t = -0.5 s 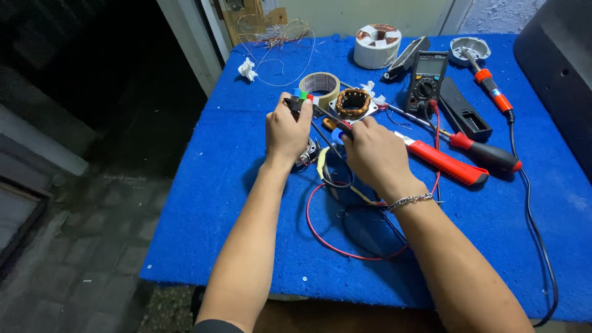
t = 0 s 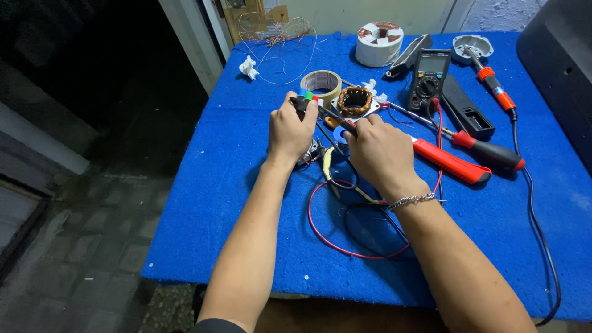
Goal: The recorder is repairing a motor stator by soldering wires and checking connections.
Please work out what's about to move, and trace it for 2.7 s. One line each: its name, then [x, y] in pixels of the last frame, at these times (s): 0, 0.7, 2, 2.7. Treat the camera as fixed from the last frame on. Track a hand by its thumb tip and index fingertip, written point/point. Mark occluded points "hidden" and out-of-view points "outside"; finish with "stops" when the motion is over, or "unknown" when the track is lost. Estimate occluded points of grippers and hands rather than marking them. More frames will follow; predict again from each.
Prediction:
thin dark metal hand tool: [340, 121] [339, 118] [329, 113] [337, 115]
left hand: [313, 101]/[305, 107] [317, 102]/[309, 103] [315, 98]/[323, 111] [320, 106]/[320, 106]
right hand: [345, 136]/[361, 138] [340, 131]/[355, 136] [334, 142]/[331, 112] [344, 137]/[343, 108]

